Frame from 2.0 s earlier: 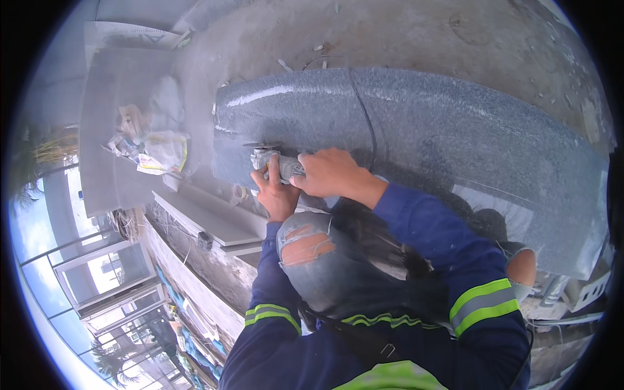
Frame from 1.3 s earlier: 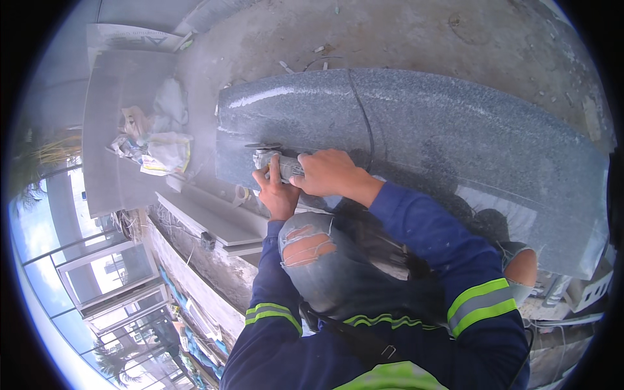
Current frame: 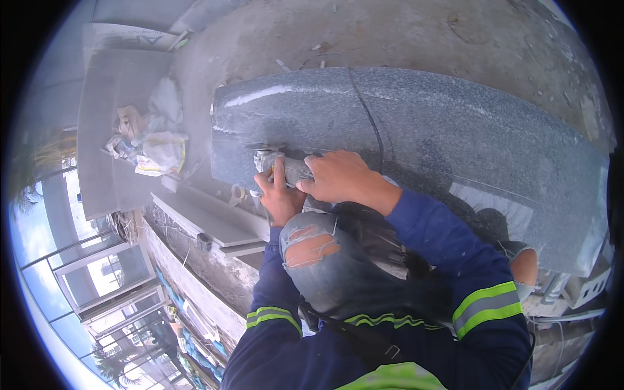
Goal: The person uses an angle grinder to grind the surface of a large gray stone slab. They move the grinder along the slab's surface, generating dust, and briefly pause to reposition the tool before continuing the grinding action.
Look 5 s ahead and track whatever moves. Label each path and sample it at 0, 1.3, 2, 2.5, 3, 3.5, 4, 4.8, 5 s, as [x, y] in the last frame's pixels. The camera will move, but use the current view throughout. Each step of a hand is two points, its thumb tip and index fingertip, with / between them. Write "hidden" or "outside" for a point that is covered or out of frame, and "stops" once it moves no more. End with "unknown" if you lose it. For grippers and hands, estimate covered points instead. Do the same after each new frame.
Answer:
left hand: [297, 179]/[281, 156] [302, 177]/[284, 154] [298, 175]/[282, 153] [301, 176]/[282, 153] [301, 176]/[285, 153] [303, 177]/[286, 153] [303, 177]/[287, 153] stops
right hand: [304, 186]/[319, 175] [307, 184]/[323, 174] [303, 182]/[317, 172] [303, 181]/[319, 171] [306, 182]/[322, 174] [305, 181]/[321, 168] [307, 182]/[323, 171] [318, 186]/[333, 175] [312, 183]/[327, 171]

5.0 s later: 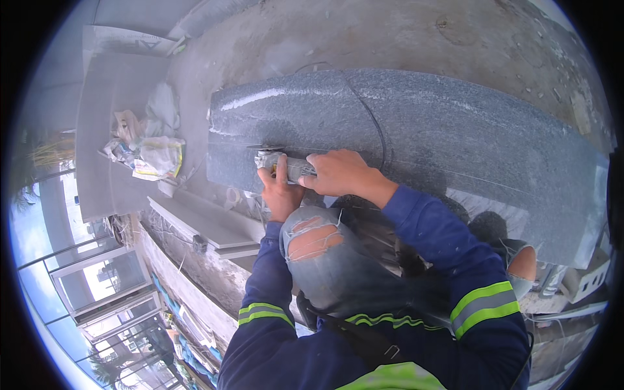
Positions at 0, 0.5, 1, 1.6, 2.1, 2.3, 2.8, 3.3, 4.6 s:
angle grinder: [286, 167] [287, 166] [288, 167] [292, 167] [293, 168] [293, 168] [297, 168] [284, 164] [149, 94]
left hand: [299, 178]/[284, 154] [300, 179]/[285, 153] [301, 180]/[286, 155] [304, 181]/[290, 156] [305, 182]/[291, 156] [306, 181]/[293, 156] [310, 182]/[296, 156] [297, 173]/[284, 152] [169, 110]/[149, 84]
right hand: [303, 181]/[318, 170] [306, 181]/[319, 169] [307, 183]/[322, 173] [313, 183]/[328, 175] [314, 184]/[328, 173] [314, 185]/[329, 173] [319, 185]/[334, 176] [300, 178]/[315, 162] [151, 149]/[189, 109]

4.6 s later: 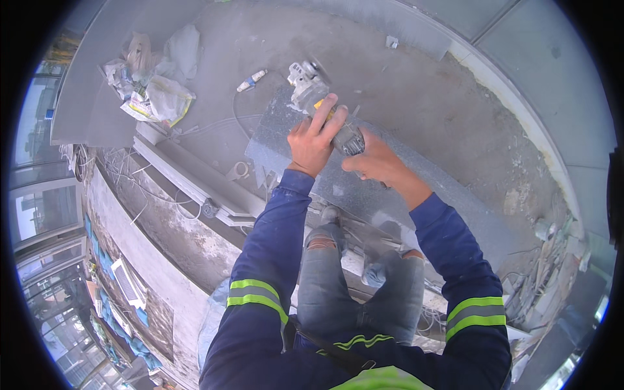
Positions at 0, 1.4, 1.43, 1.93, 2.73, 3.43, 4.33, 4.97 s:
black power cord with plug: [276, 72] [411, 193] [429, 195] hidden [556, 366] [562, 353] [545, 361] [561, 337]
left hand: [329, 127]/[343, 109] [112, 126]/[116, 128] [108, 137]/[114, 138] unknown

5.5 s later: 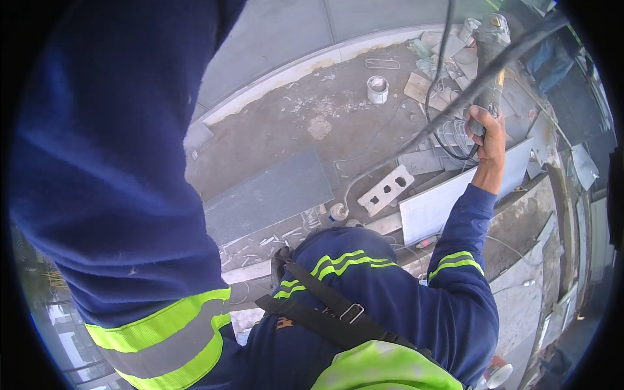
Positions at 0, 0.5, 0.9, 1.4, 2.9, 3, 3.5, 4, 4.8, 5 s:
angle grinder: [489, 73] [484, 85] [457, 86] [413, 89] [369, 143] [369, 144] [372, 135] [288, 138] [178, 251] [190, 254]
black power cord with plug: [468, 95] [405, 130] [395, 177] [395, 177] [395, 177] [395, 177] [395, 177] [395, 177] hidden hidden
white extension cable with socket: [333, 186] [333, 186] [333, 186] [333, 186] [314, 198] [316, 198] [337, 181] [279, 202] hidden hidden
left hand: outside/[441, 7] [374, 88]/[374, 94] [274, 234]/[269, 227] [294, 306]/[290, 302] [313, 231]/[309, 230] [313, 234]/[310, 232] [368, 212]/[364, 206] [278, 278]/[276, 275] [280, 336]/[279, 334] [221, 288]/[226, 289]
right hand: [477, 107]/[476, 104] [474, 113]/[473, 112] [450, 123]/[450, 121] [410, 126]/[410, 121] [369, 177]/[377, 170] [369, 177]/[376, 172] [370, 172]/[380, 165] [300, 164]/[304, 149] [196, 250]/[194, 240] [204, 252]/[206, 243]

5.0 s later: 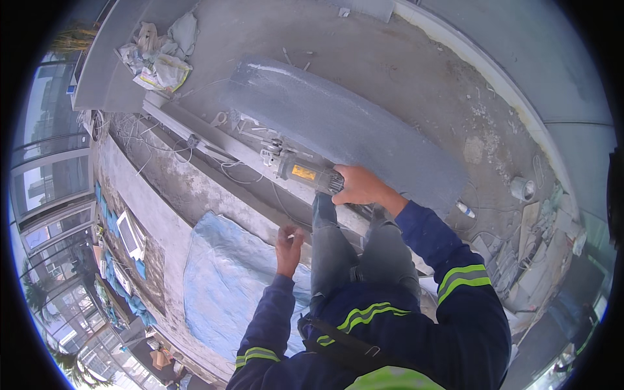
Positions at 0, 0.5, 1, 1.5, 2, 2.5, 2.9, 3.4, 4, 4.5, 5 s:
angle grinder: [301, 171] [290, 136] [283, 115] [282, 118] [287, 130] [290, 131] [288, 122] [277, 111] stops
left hand: [298, 232]/[292, 225] [291, 136]/[296, 138] [284, 115]/[289, 115] [285, 121]/[289, 118] [291, 133]/[292, 129] [291, 134]/[291, 129] [289, 125]/[291, 123] [277, 114]/[280, 113] [277, 112]/[280, 113] [277, 112]/[280, 114] [277, 117]/[272, 117]
right hand: [337, 201]/[336, 179] [306, 158]/[314, 144] [295, 130]/[302, 116] [297, 136]/[301, 119] [305, 148]/[305, 130] [306, 149]/[306, 130] [303, 140]/[304, 122] [288, 126]/[292, 111] stops

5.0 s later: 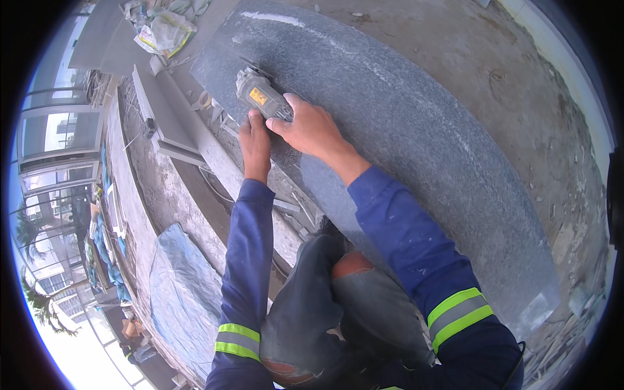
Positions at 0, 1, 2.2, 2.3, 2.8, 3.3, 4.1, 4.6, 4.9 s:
left hand: [261, 108]/[257, 107] [292, 120]/[276, 91] [292, 119]/[274, 89] [293, 121]/[275, 90] [294, 123]/[277, 93] [295, 124]/[279, 93] [297, 122]/[280, 92] [299, 126]/[281, 94] [303, 132]/[285, 100]
right hand: [273, 123]/[293, 98] [278, 120]/[295, 100] [274, 118]/[295, 98] [276, 120]/[297, 100] [278, 122]/[298, 103] [280, 124]/[301, 103] [282, 119]/[300, 103] [283, 122]/[301, 104] [290, 129]/[308, 108]

